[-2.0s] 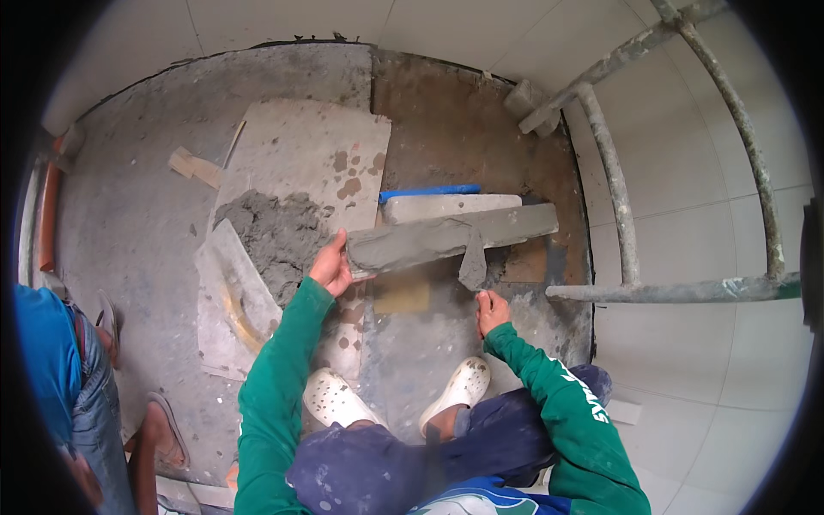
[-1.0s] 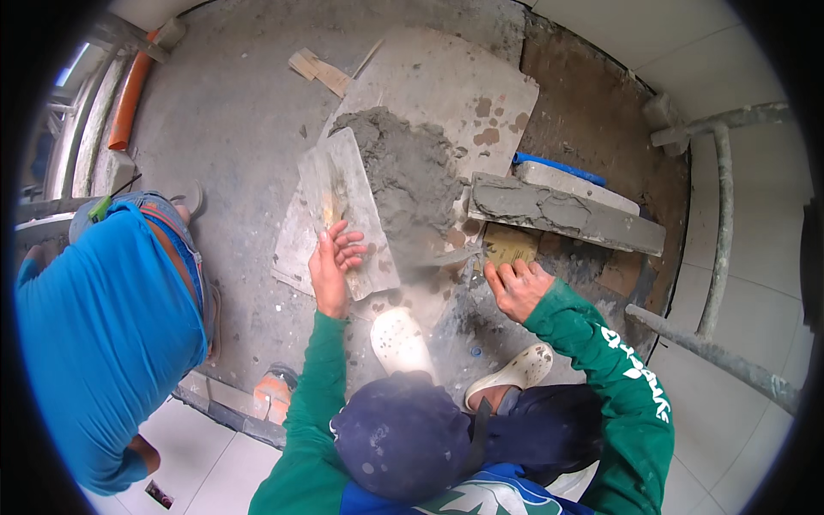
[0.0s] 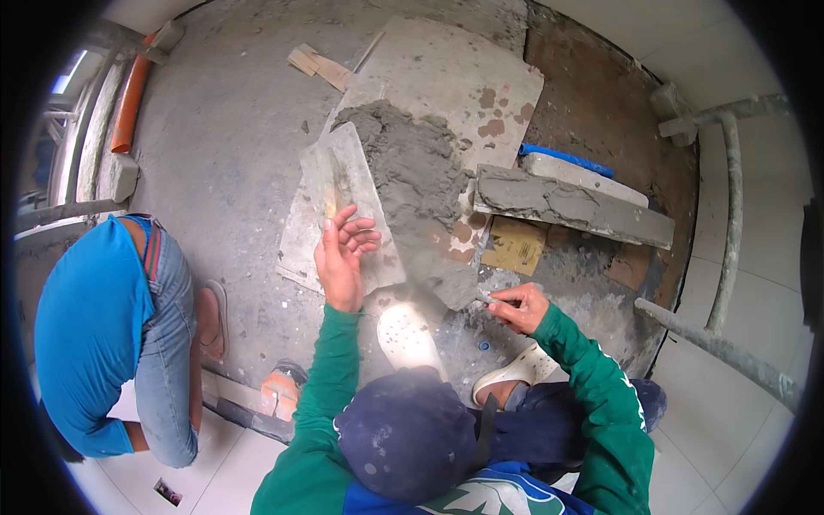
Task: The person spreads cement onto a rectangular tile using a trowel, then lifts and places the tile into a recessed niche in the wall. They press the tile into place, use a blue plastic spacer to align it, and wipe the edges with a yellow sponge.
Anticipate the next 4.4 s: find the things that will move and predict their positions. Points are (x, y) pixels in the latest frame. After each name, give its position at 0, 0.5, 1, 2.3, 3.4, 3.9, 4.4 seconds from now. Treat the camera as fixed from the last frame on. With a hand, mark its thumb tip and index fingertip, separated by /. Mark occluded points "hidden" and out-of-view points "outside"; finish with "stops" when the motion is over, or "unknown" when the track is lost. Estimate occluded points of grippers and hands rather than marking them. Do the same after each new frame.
small pointed trowel: (460, 288) (629, 235) (605, 242) (598, 266) (611, 249) (605, 237) (614, 239)
left hand: (325, 222)/(353, 209) (449, 168)/(452, 171) (460, 162)/(479, 171) (470, 153)/(493, 162) (465, 176)/(485, 179) stops
right hand: (493, 308)/(486, 305) (623, 271)/(629, 262) (581, 267)/(591, 260) (599, 291)/(588, 292) (613, 284)/(607, 282) (622, 258)/(617, 261) (627, 262)/(629, 269)

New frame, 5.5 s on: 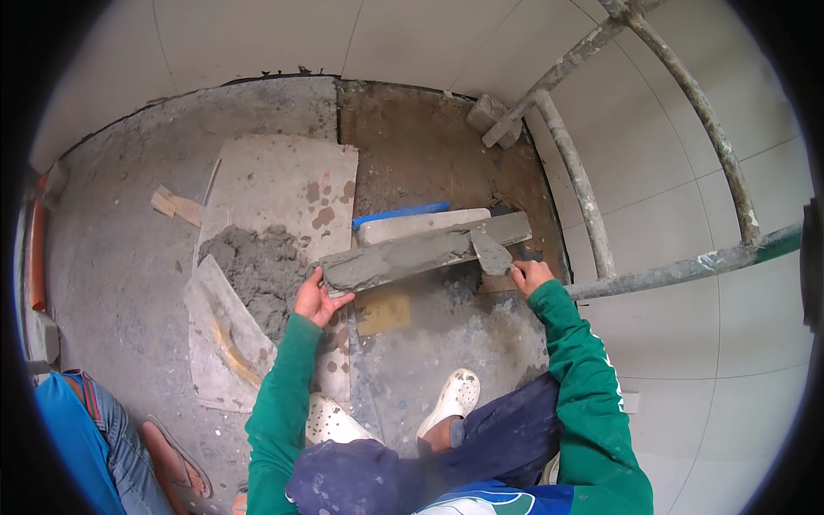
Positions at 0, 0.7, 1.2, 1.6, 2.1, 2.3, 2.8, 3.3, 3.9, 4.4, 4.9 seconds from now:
small pointed trowel: (494, 256) (495, 244) (495, 237) (474, 243) (477, 260) (464, 276) (496, 255) (495, 264) (453, 311) (401, 279) (379, 273)
left hand: (319, 268)/(335, 264) (318, 268)/(335, 264) (321, 271)/(337, 267) (323, 276)/(341, 272) (323, 282)/(340, 276) (324, 281)/(341, 276) (324, 280)/(341, 275) (328, 272)/(345, 272) (299, 241)/(326, 250) (294, 242)/(330, 251) (289, 244)/(335, 251)
right hand: (512, 269)/(514, 267) (513, 252)/(516, 252) (516, 243)/(511, 252) (498, 240)/(494, 251) (499, 274)/(504, 276) (492, 287)/(493, 287) (517, 275)/(519, 267) (509, 284)/(509, 287) (473, 336)/(477, 327) (422, 311)/(426, 301) (387, 295)/(399, 294)

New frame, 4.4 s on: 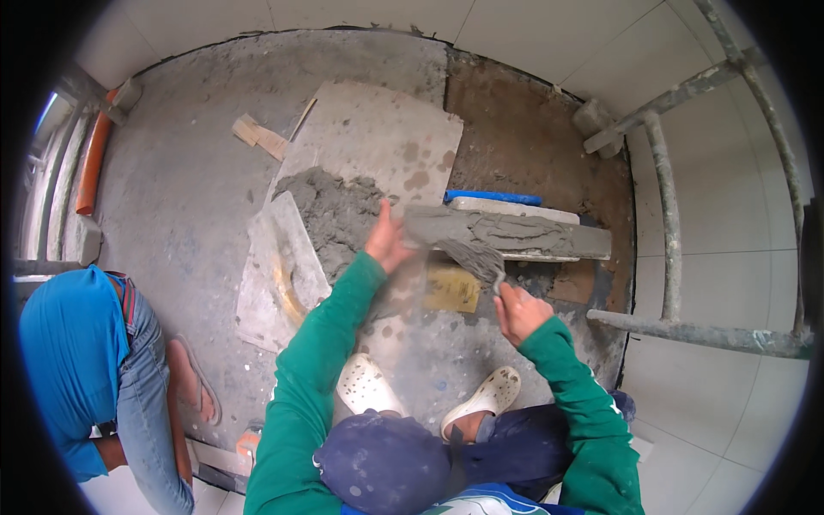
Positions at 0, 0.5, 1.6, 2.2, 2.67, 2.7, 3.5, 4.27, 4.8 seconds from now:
small pointed trowel: (484, 264) (462, 251) (572, 258) (573, 277) (581, 274) (579, 280) (411, 264) (463, 307) (589, 267)
left hand: (381, 198)/(415, 216) (376, 199)/(420, 217) (380, 200)/(415, 217) (377, 200)/(410, 215) (381, 200)/(412, 215) (381, 200)/(411, 215) (276, 291)/(304, 272) (362, 215)/(375, 212) (385, 196)/(401, 209)
right hand: (496, 301)/(501, 292) (466, 275)/(476, 277) (581, 279)/(584, 280) (586, 293)/(581, 300) (592, 290)/(592, 296) (593, 295)/(595, 302) (445, 289)/(441, 276) (499, 322)/(504, 332) (608, 302)/(596, 301)

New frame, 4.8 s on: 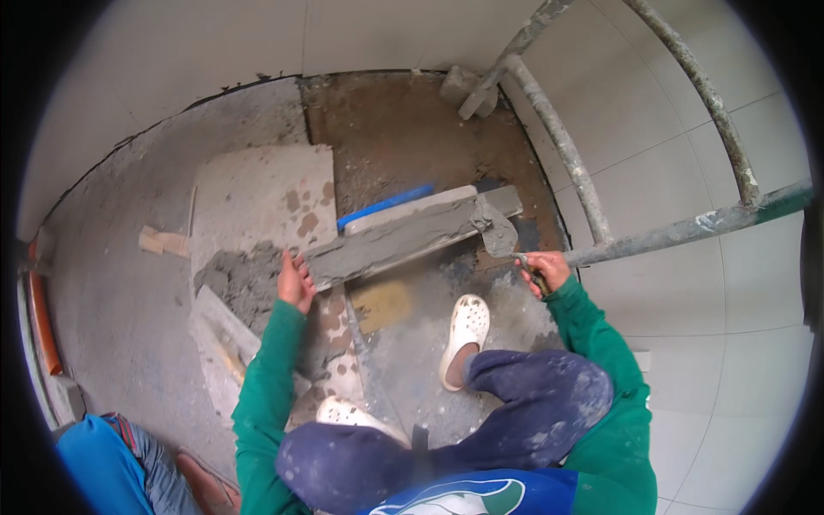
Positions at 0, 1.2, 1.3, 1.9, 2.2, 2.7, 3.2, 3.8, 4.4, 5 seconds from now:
long rectangular tile coated with cement: (412, 236) (433, 230) (431, 231) (429, 237) stops
small pointed trowel: (500, 237) (503, 243) (507, 252) (502, 234) (494, 226) (501, 224) (498, 227) (498, 234) (517, 221) (507, 238)
left hand: (290, 251)/(311, 254) (304, 251)/(327, 255) (304, 255)/(326, 258) (303, 262)/(322, 264) (304, 264)/(321, 265) (306, 265)/(322, 267) stops
right hand: (531, 262)/(520, 265) (497, 278)/(503, 264) (500, 290)/(506, 276) (527, 246)/(521, 255) (518, 236)/(514, 246) (526, 230)/(525, 241) (520, 229)/(526, 233) (518, 242)/(520, 242) (537, 233)/(539, 230) (521, 257)/(524, 253)

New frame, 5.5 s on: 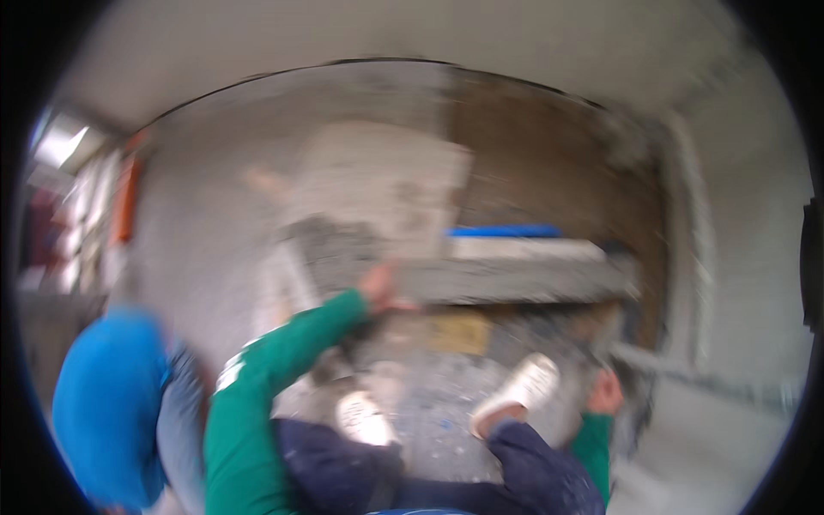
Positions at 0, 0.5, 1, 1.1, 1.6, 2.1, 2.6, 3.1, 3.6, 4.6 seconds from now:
small pointed trowel: (605, 339) (475, 355) (412, 344) (409, 347) (442, 365) (405, 357) (469, 327) (636, 307) (621, 313) (636, 303)
left hand: (398, 257)/(414, 267) (396, 264)/(395, 259) (329, 261)/(336, 253) (328, 265)/(336, 257) (337, 269)/(343, 262) (337, 273)/(344, 264) (334, 261)/(350, 262) (373, 255)/(387, 269) (384, 262)/(402, 270) (379, 266)/(397, 276)
right hand: (601, 377)/(604, 373) (503, 379)/(505, 367) (454, 368)/(449, 356) (444, 372)/(443, 361) (465, 382)/(472, 377) (432, 378)/(433, 366) (500, 360)/(498, 351) (619, 330)/(628, 325) (597, 334)/(607, 333) (642, 323)/(644, 325)

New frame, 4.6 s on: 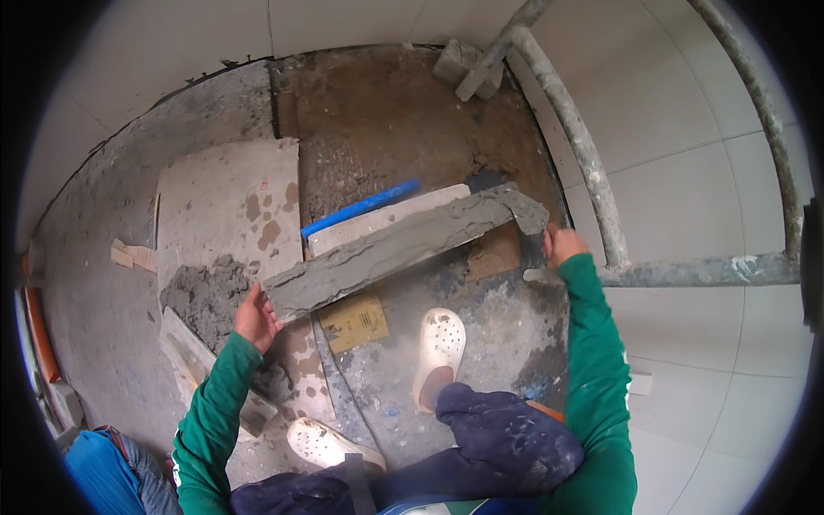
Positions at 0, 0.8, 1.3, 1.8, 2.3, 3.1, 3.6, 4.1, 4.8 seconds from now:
small pointed trowel: (530, 216) (517, 244) (522, 245) (527, 209) (517, 220) (505, 239) (530, 231) (513, 220) (520, 232)
left hand: (254, 284)/(275, 286) (256, 277)/(269, 285) (256, 275)/(269, 286) (251, 279)/(275, 285) (249, 281)/(275, 287) (254, 278)/(276, 284) (254, 270)/(277, 270) (247, 257)/(266, 261) (248, 258)/(269, 261)
right hand: (545, 234)/(548, 234) (529, 266)/(528, 264) (535, 263)/(535, 260) (544, 220)/(549, 224) (538, 236)/(532, 242) (513, 268)/(509, 270) (510, 253)/(521, 253) (494, 241)/(509, 244) (531, 253)/(521, 260)

